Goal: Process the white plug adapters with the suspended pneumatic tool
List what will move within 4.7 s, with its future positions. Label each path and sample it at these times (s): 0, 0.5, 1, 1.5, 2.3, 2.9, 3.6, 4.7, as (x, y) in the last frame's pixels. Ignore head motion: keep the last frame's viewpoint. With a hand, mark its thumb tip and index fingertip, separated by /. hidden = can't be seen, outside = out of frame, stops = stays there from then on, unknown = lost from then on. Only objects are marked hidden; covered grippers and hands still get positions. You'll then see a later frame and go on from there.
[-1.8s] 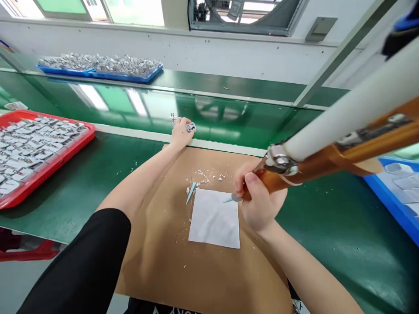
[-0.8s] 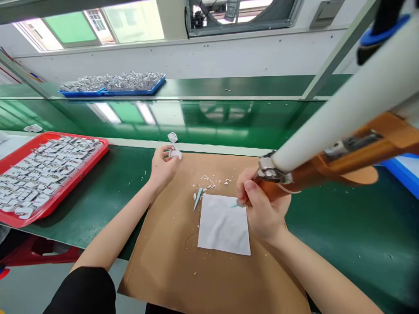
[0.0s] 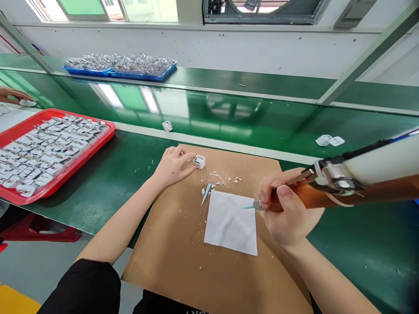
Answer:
orange pneumatic dispensing tool: (311, 194) (309, 195) (309, 201) (297, 212) stops
white plug adapter: (199, 161) (199, 164) (218, 194) (220, 211) (217, 216) (216, 216) (214, 216) (212, 220)
left hand: (194, 165)/(195, 157) (198, 168)/(198, 162) (216, 199)/(227, 186) (224, 215)/(237, 203) (231, 225)/(238, 208) (230, 223)/(239, 207) (230, 224)/(240, 207) (223, 219)/(239, 204)
right hand: (277, 180)/(276, 192) (276, 180)/(274, 195) (276, 188)/(273, 195) (269, 196)/(268, 204) (267, 203)/(267, 205) (269, 201)/(269, 210) (267, 198)/(269, 208) (268, 197)/(273, 208)

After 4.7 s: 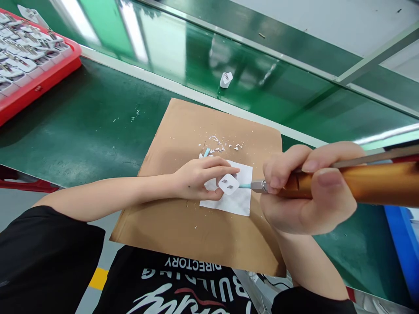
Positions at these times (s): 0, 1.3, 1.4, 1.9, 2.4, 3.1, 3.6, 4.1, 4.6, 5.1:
orange pneumatic dispensing tool: (367, 183) (369, 183) (369, 184) (369, 171) (354, 174) (338, 159) (342, 147) (353, 138) (365, 143) (374, 156)
white plug adapter: (228, 184) (230, 187) (228, 188) (220, 95) (174, 42) hidden hidden hidden hidden hidden
white plug adapter: (226, 79) (226, 79) (226, 79) (226, 79) (226, 79) (230, 115) (229, 113) (225, 110) (227, 123) (225, 149)
left hand: (219, 186)/(242, 172) (218, 185)/(239, 174) (217, 185)/(238, 174) (211, 112)/(214, 100) (181, 81)/(184, 64) (206, 121)/(211, 114) (214, 144)/(220, 135) (218, 138)/(221, 128) (220, 159)/(230, 141) (222, 171)/(232, 164)
right hand: (322, 161)/(311, 178) (319, 162)/(310, 167) (320, 159)/(309, 167) (314, 152)/(305, 160) (308, 154)/(297, 170) (300, 142)/(287, 159) (302, 129)/(287, 148) (305, 125)/(300, 132) (307, 132)/(302, 136) (309, 146)/(300, 154)

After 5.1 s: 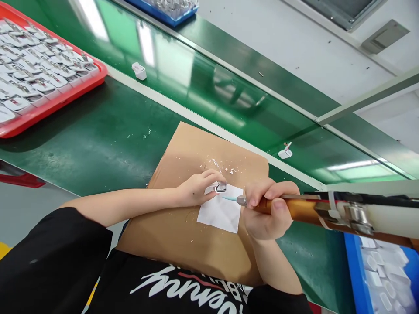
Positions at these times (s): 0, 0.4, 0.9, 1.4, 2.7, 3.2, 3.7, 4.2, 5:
orange pneumatic dispensing tool: (304, 209) (303, 208) (302, 208) (301, 209) (302, 210) (304, 209) (304, 208) (304, 209) (297, 195)
white plug adapter: (221, 186) (220, 190) (220, 191) (219, 191) (220, 192) (218, 192) (220, 192) (220, 192) (228, 144)
left hand: (215, 191)/(224, 187) (215, 194)/(227, 185) (219, 198)/(225, 187) (219, 201)/(225, 187) (219, 200)/(225, 187) (215, 198)/(223, 189) (217, 198)/(223, 189) (216, 197)/(223, 189) (217, 143)/(219, 137)
right hand: (274, 194)/(269, 198) (273, 195)/(268, 197) (272, 194)/(267, 197) (273, 195)/(268, 200) (272, 194)/(268, 200) (275, 192)/(270, 196) (275, 193)/(271, 199) (275, 194)/(270, 196) (273, 180)/(268, 187)

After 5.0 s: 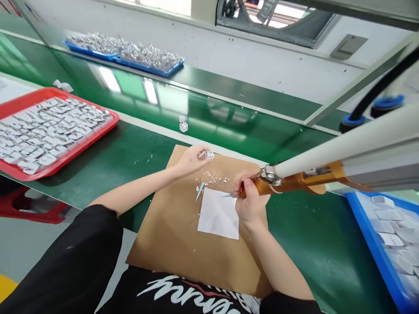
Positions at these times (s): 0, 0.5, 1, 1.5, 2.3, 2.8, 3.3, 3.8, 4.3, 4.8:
orange pneumatic dispensing tool: (265, 186) (263, 183) (263, 184) (261, 192) stops
white plug adapter: (209, 155) (199, 132) stops
white plug adapter: (183, 126) (174, 123) (166, 121) (210, 187) (213, 198) stops
left hand: (209, 158)/(209, 152) (182, 128)/(185, 122) (166, 126)/(165, 121) (212, 189)/(216, 182) (221, 206)/(220, 194) (221, 206)/(221, 193) (222, 205)/(219, 193) (223, 207)/(219, 192) (221, 207)/(221, 193) (219, 204)/(220, 194)
right hand: (245, 177)/(244, 184) (242, 177)/(240, 188) (244, 177)/(240, 188) (242, 182)/(241, 190) (242, 187)/(240, 191) (241, 187)/(239, 191) (241, 187)/(239, 190) (242, 188)/(244, 194) (243, 187)/(245, 194) (242, 185)/(242, 188)

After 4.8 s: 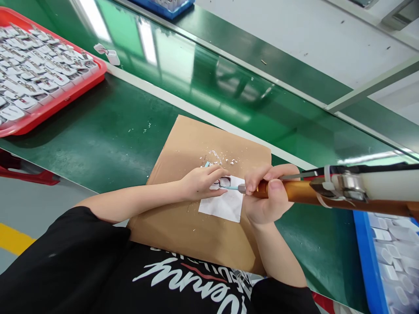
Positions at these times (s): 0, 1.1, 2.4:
orange pneumatic dispensing tool: (300, 191) (301, 190) (292, 180)
white plug adapter: (223, 182) (220, 183) (221, 106)
left hand: (226, 188)/(228, 178) (226, 189)/(228, 179) (222, 112)/(222, 106)
right hand: (272, 176)/(269, 180) (272, 174)/(272, 182) (267, 167)/(263, 177)

